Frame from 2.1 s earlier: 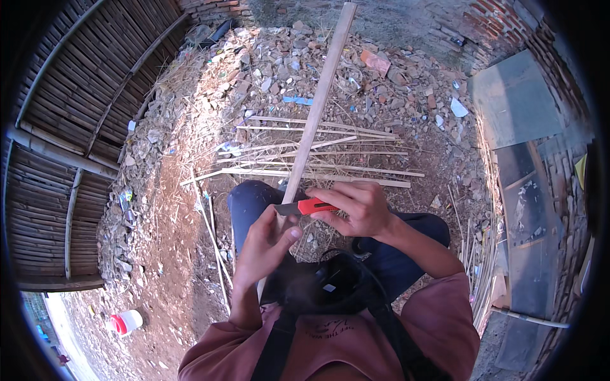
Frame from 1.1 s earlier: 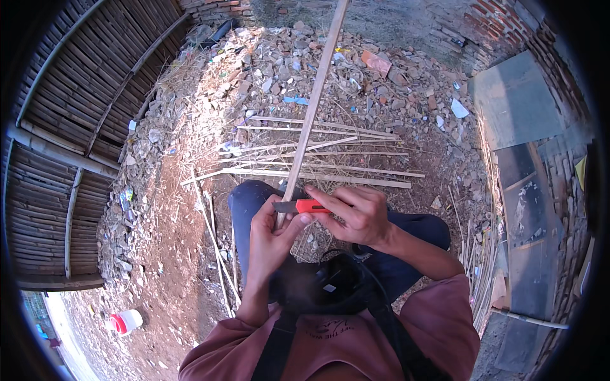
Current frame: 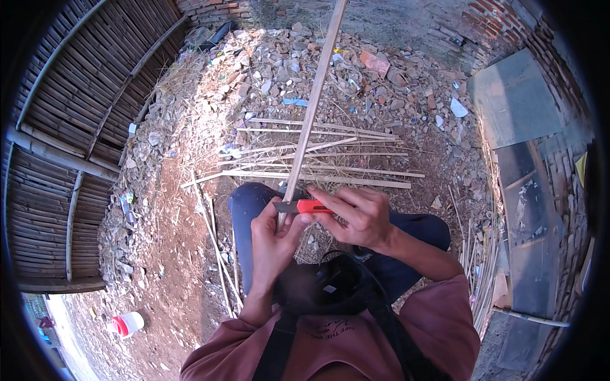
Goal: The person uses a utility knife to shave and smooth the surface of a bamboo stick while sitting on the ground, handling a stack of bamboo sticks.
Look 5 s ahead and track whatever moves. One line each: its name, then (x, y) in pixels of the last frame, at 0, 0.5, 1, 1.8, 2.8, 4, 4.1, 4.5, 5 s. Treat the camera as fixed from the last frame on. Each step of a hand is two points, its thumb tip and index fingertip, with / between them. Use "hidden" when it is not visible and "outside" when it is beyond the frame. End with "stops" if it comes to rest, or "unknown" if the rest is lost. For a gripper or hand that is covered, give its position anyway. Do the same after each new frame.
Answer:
long flat bamboo stick: (307, 127) (316, 127) (319, 130) (324, 140) (321, 164) (333, 176) (336, 175) (329, 169) (326, 159)
red utility knife: (313, 206) (328, 185) (333, 180) (350, 156) (372, 116) (383, 128) (387, 128) (391, 131) (393, 132)
left hand: (310, 211)/(303, 210) (311, 215)/(295, 226) (293, 213)/(291, 229) (294, 223)/(288, 240) (289, 243)/(283, 257) (293, 226)/(299, 256) (298, 227)/(306, 252) (302, 221)/(310, 232) (300, 212)/(310, 222)
right hand: (319, 213)/(311, 190) (328, 196)/(326, 169) (331, 191)/(332, 162) (347, 166)/(350, 140) (368, 121)/(373, 107) (357, 140)/(349, 124) (358, 140)/(350, 126) (383, 132)/(361, 124) (405, 118)/(369, 118)

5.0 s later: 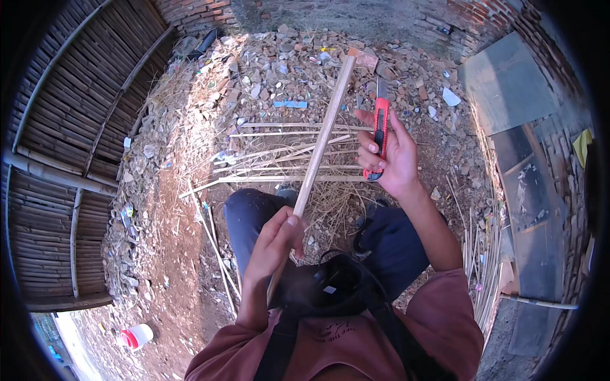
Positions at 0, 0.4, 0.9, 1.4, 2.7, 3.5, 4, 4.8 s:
long flat bamboo stick: (315, 160) (311, 148) (311, 139) (306, 136) (310, 130) (319, 135) (318, 132) (318, 138)
red utility knife: (380, 128) (339, 163) (323, 192) (317, 195) (325, 188) (332, 175) (323, 194) (336, 168)
left hand: (293, 215)/(304, 225) (290, 211)/(300, 218) (303, 210)/(301, 211) (314, 206)/(304, 200) (312, 204)/(294, 211) (317, 207)/(301, 210) (315, 208)/(304, 201) (314, 214)/(298, 218)
right hand: (392, 112)/(355, 116) (339, 172)/(327, 156) (319, 204)/(313, 179) (320, 203)/(317, 190) (327, 194)/(327, 188) (332, 184)/(334, 177) (324, 203)/(323, 194) (331, 182)/(332, 177)

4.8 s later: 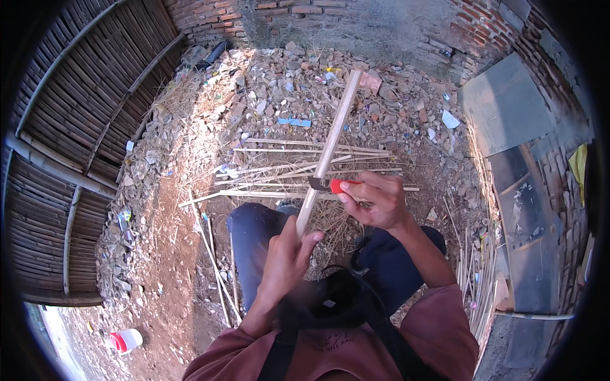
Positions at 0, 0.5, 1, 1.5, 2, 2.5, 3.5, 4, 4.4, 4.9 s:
long flat bamboo stick: (326, 158) (323, 178) (321, 184) (320, 184) (308, 165) (322, 161) (323, 156) stops
red utility knife: (342, 187) (363, 152) (366, 147) (368, 163) (369, 176) (347, 197) (314, 223) (316, 214) stops
left hand: (318, 230)/(303, 233) (315, 249)/(298, 253) (312, 253)/(297, 256) (310, 254)/(297, 255) (301, 232)/(291, 237) (320, 238)/(301, 232) (323, 234)/(320, 223) (320, 223)/(308, 235) (320, 229)/(312, 224) (325, 226)/(311, 225)
right hand: (337, 200)/(338, 195) (361, 160)/(367, 157) (363, 152)/(368, 150) (378, 175)/(382, 172) (367, 171)/(369, 181) (338, 201)/(339, 183) (316, 231)/(313, 213) (315, 226)/(314, 206) stops

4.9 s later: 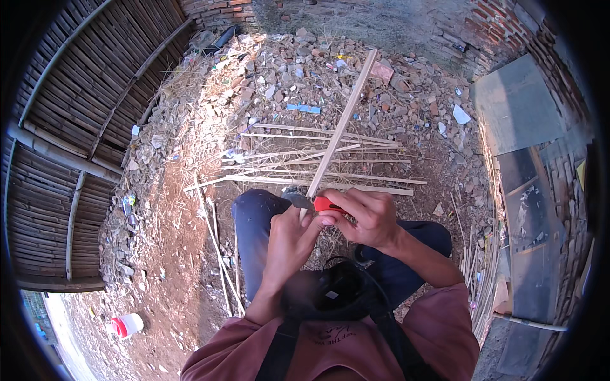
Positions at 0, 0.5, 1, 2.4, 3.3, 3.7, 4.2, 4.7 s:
long flat bamboo stick: (335, 139) (338, 137) (338, 139) (337, 172) (341, 154) (340, 191) (330, 186) (327, 154)
red utility knife: (325, 204) (330, 198) (332, 196) (388, 134) (390, 137) (392, 144) (398, 139) (342, 190)
left hand: (332, 216)/(318, 215) (333, 210)/(316, 208) (320, 207)/(308, 212) (314, 233)/(302, 239) (305, 212)/(298, 239) (310, 219)/(321, 240) (298, 244)/(315, 254) (305, 228)/(312, 210)
right hand: (324, 217)/(324, 195) (330, 207)/(329, 186) (330, 204)/(332, 184) (381, 140)/(386, 127) (379, 148)/(369, 129) (367, 154)/(361, 149) (386, 140)/(372, 132) (337, 200)/(335, 188)

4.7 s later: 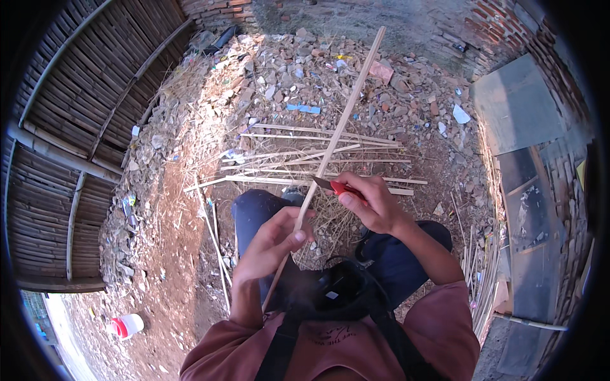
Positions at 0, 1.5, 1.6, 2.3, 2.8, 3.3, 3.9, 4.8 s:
long flat bamboo stick: (328, 154) (330, 131) (331, 131) (333, 126) stops
red utility knife: (342, 190) (323, 206) (324, 205) (322, 211) (324, 206) (323, 210) (324, 206) (332, 194)
left hand: (305, 228)/(313, 210) (321, 215)/(305, 207) (321, 214)/(307, 208) (319, 219)/(313, 207) (320, 217)/(313, 207) (319, 221)/(307, 199) (319, 216)/(312, 204) (313, 211)/(305, 198)
right hand: (338, 200)/(335, 188) (323, 216)/(322, 198) (323, 215)/(323, 196) (322, 220)/(320, 202) (324, 215)/(324, 197) (322, 219)/(323, 202) (323, 216)/(325, 197) (327, 205)/(332, 186)

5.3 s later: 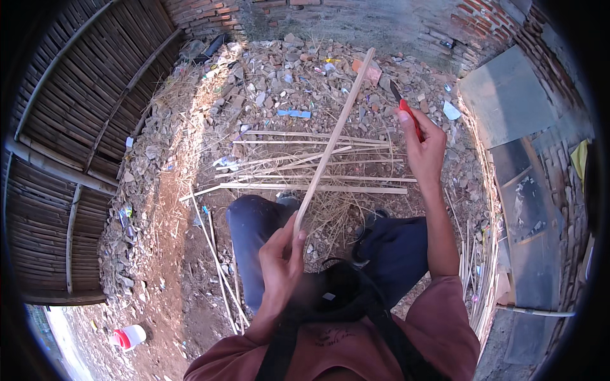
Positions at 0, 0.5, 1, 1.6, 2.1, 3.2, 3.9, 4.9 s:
long flat bamboo stick: (331, 146) (314, 129) (322, 130) (320, 128) (325, 127) (317, 129) stops
red utility knife: (407, 111) (325, 200) (313, 216) (312, 213) (315, 206) (315, 209) (312, 215) (318, 202)
left hand: (301, 230)/(295, 211) (293, 221)/(289, 211) (315, 228)/(294, 211) (312, 220)/(294, 214) (309, 216)/(287, 219) (310, 229)/(292, 216) (310, 223)/(289, 213) (309, 213)/(296, 221)
right hand: (400, 116)/(400, 109) (320, 212)/(322, 195) (312, 226)/(314, 208) (312, 221)/(314, 203) (314, 216)/(319, 196) (312, 220)/(316, 203) (312, 222)/(313, 206) (315, 210)/(321, 193)

